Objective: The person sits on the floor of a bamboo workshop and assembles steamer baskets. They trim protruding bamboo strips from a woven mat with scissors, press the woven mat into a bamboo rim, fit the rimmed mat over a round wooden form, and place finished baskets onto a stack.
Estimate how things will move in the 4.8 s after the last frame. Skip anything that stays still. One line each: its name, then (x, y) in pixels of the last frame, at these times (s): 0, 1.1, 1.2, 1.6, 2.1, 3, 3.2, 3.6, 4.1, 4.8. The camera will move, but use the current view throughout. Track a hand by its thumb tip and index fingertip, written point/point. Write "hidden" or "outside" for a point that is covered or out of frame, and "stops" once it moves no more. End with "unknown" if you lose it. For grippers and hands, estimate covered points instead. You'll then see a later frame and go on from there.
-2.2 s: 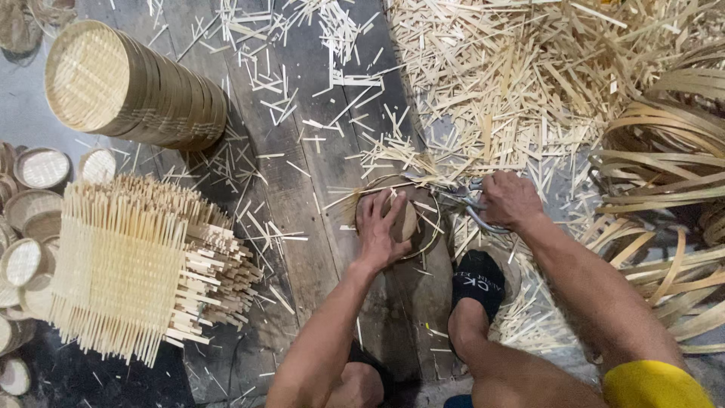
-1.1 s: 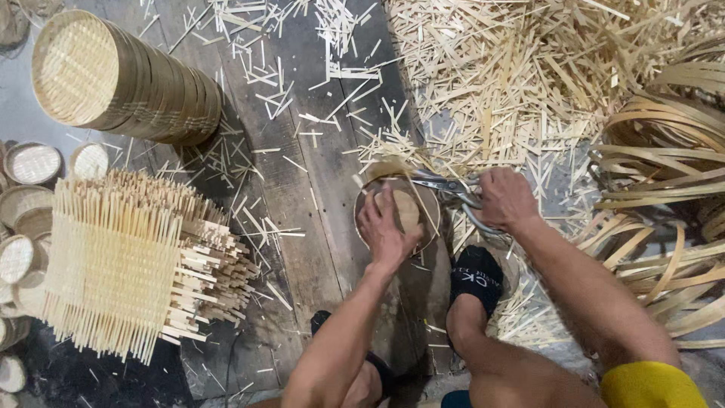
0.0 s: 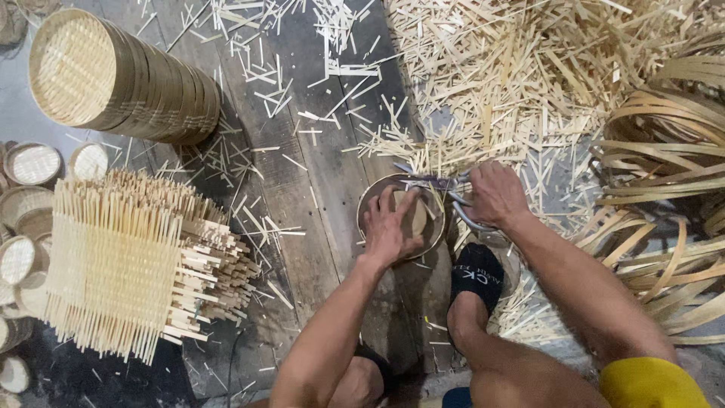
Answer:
large metal scissors: (449, 187) (517, 161) stops
round woven bamboo basket: (401, 218) (416, 225) (416, 225) (415, 223) (415, 225) (416, 214) (411, 205) (427, 203) (417, 212) (357, 188)
round wooden form: (404, 216) (413, 225) (413, 225) (413, 225) (415, 223) (416, 209) (424, 209) (433, 220) (443, 223) (423, 209)
left hand: (417, 244)/(415, 189) (414, 179)/(403, 173) (415, 181)/(403, 177) (394, 182)/(383, 174) (381, 210)/(375, 210) (394, 234)/(394, 229) (385, 232)/(381, 215) (415, 202)/(411, 192) (397, 195)/(402, 193) (325, 215)/(332, 210)
right hand: (464, 201)/(483, 180) (438, 202)/(441, 199) (438, 201)/(443, 201) (462, 191)/(461, 187) (450, 213)/(451, 215) (449, 222)/(451, 228) (455, 207)/(455, 203) (427, 228)/(445, 211) (434, 234)/(445, 211) (474, 205)/(455, 210)

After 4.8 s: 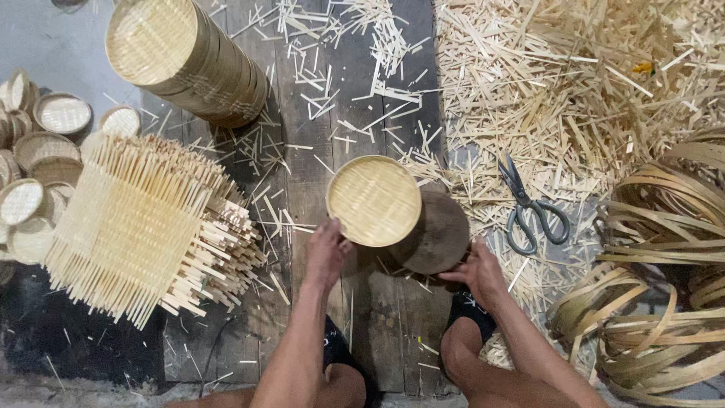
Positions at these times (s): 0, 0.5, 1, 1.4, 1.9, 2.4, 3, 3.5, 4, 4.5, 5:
round woven bamboo basket: (374, 201) (416, 221) (335, 114) (134, 27) (144, 25) (148, 45) stops
round wooden form: (433, 232) (427, 226) (421, 220) (421, 220) (421, 220) (421, 220) (421, 220) (421, 220) (421, 220) hidden hidden
woven bamboo mat: (128, 227) (128, 227) (128, 227) (128, 227) (128, 227) (128, 227) (139, 225) (140, 224) (331, 195) (423, 220) (422, 220)
left hand: (337, 220)/(343, 217) (395, 259)/(370, 236) (314, 171)/(331, 156) (186, 92)/(185, 79) (187, 83)/(194, 70) (208, 209)/(171, 166) (228, 268)/(226, 250) (212, 268)/(213, 257) (337, 269)/(345, 259) (401, 306)/(419, 252) (397, 260)/(423, 224)
right hand: (479, 239)/(458, 241) (459, 264)/(454, 253) (460, 274)/(456, 265) (463, 278)/(461, 270) (465, 279)/(462, 271) (465, 271)/(462, 264) (464, 265)/(463, 257) (462, 267)/(461, 257) (483, 243)/(464, 242) (460, 234)/(459, 228) (457, 234)/(459, 230)

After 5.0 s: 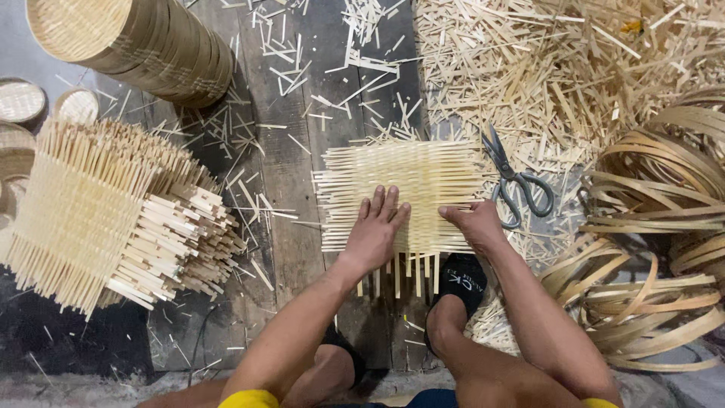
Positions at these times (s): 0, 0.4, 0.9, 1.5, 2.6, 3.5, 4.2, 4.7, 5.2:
woven bamboo mat: (406, 198) (403, 197) (389, 198) (385, 190) (381, 196) (389, 198) (397, 203) stops
bamboo rim hoop: hidden hidden hidden hidden hidden hidden (570, 298) (475, 292) (440, 221)
left hand: (382, 240)/(408, 202) (384, 236)/(407, 203) (373, 241)/(391, 201) (368, 242)/(385, 198) (372, 239)/(386, 197) (379, 240)/(395, 200) (440, 189)/(441, 174) (438, 216)/(443, 212) (386, 115)/(393, 168)
right hand: (442, 211)/(444, 206) (442, 211)/(445, 206) (533, 208)/(543, 199) outside (648, 287)/(668, 279) (688, 315)/(703, 306) (580, 301)/(577, 285) (450, 234)/(451, 210) (406, 175)/(408, 162)

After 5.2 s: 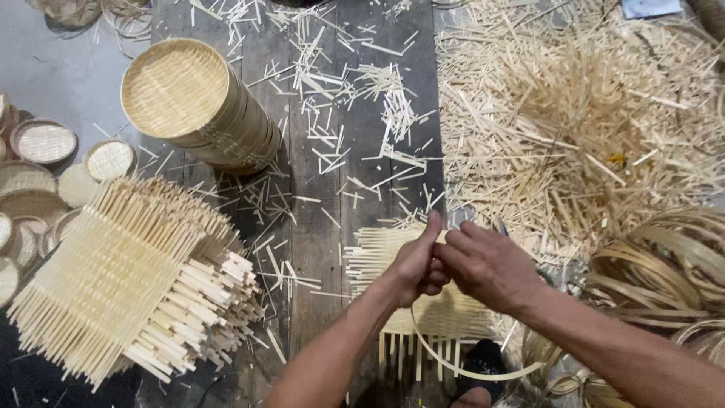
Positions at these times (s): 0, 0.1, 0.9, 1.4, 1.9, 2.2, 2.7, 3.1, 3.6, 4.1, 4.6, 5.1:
woven bamboo mat: (419, 286) (419, 286) (419, 286) (419, 286) (419, 286) (419, 286) (419, 286) (419, 286) (419, 286) (419, 286) (419, 286) (433, 268)
bamboo rim hoop: (476, 312) (480, 310) (444, 291) (425, 277) (429, 315) (433, 321) (414, 273) (413, 272) (410, 274) (416, 273) (417, 276) (424, 275)
left hand: (429, 211)/(431, 257) (420, 208)/(429, 255) (386, 238)/(391, 259) (367, 233)/(371, 252) (394, 260)/(395, 270) (404, 265)/(392, 281) (375, 261)/(372, 250) (372, 265)/(368, 257) (373, 265)/(366, 259) (380, 264)/(373, 258) (382, 267)/(378, 261) (417, 239)/(419, 232)
right hand: (443, 264)/(446, 254) (445, 260)/(449, 252) (505, 243)/(495, 267) (483, 253)/(475, 267) (457, 260)/(465, 279) (457, 265)/(467, 282) (453, 267)/(458, 262) (453, 269)/(458, 261) (449, 267)/(455, 260) (450, 265)/(455, 259) (454, 265)/(455, 258) (391, 322)/(394, 276)

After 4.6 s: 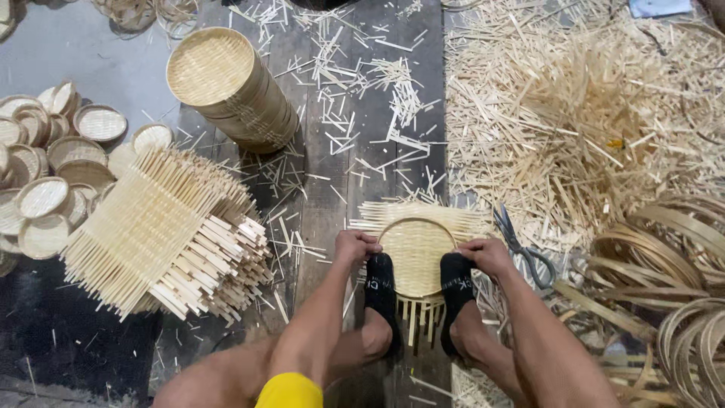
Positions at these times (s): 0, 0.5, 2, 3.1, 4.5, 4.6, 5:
large metal scissors: (517, 249) (517, 249) (517, 249) (517, 249) (473, 278) (470, 274) (473, 259)
round wooden form: hidden hidden hidden (432, 229) (415, 246) (414, 246) (419, 249)
woven bamboo mat: (419, 252) (429, 242) (418, 259) (440, 221) (414, 249) stops
bamboo rim hoop: (417, 256) (424, 254) (420, 263) (433, 226) (413, 248) stops
left hand: (384, 245)/(380, 239) (418, 219)/(421, 213) (419, 214)/(414, 224) (430, 242)/(416, 223) (439, 265)/(409, 225) (438, 267)/(412, 225) (432, 275)/(424, 227)
right hand: (454, 247)/(456, 242) (389, 296)/(393, 252) (430, 221)/(430, 226) (554, 280)/(556, 282) (466, 289)/(485, 282) (468, 287)/(481, 282) (476, 274)/(495, 263)

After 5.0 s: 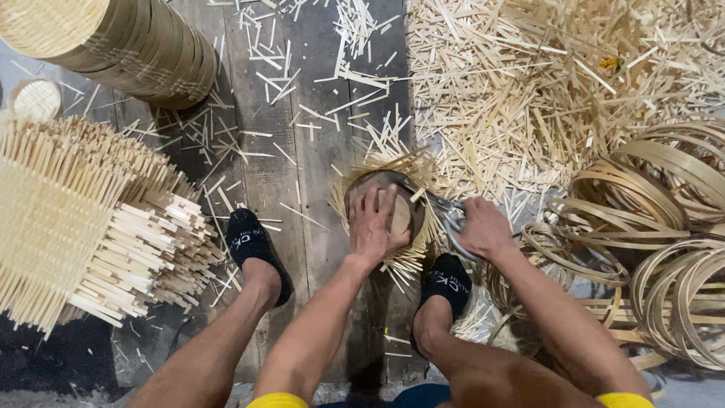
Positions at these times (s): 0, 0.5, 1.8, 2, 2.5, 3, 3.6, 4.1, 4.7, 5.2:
large metal scissors: (447, 210) (431, 195) (435, 195) (445, 199) (446, 200) (448, 200) (431, 196) (434, 196) (422, 194) (432, 197)
left hand: (405, 234)/(392, 185) (398, 242)/(399, 192) (391, 247)/(403, 197) (398, 244)/(393, 189) (394, 246)/(401, 195) (403, 239)/(391, 186) (387, 251)/(404, 200) (402, 238)/(397, 191) (387, 252)/(408, 206) (402, 242)/(403, 196)
right hand: (451, 226)/(471, 211) (443, 210)/(464, 194) (449, 210)/(467, 197) (461, 205)/(470, 197) (461, 205)/(472, 198) (461, 210)/(474, 195) (462, 199)/(466, 192) (463, 200)/(465, 194) (455, 200)/(459, 195) (451, 198)/(458, 191)

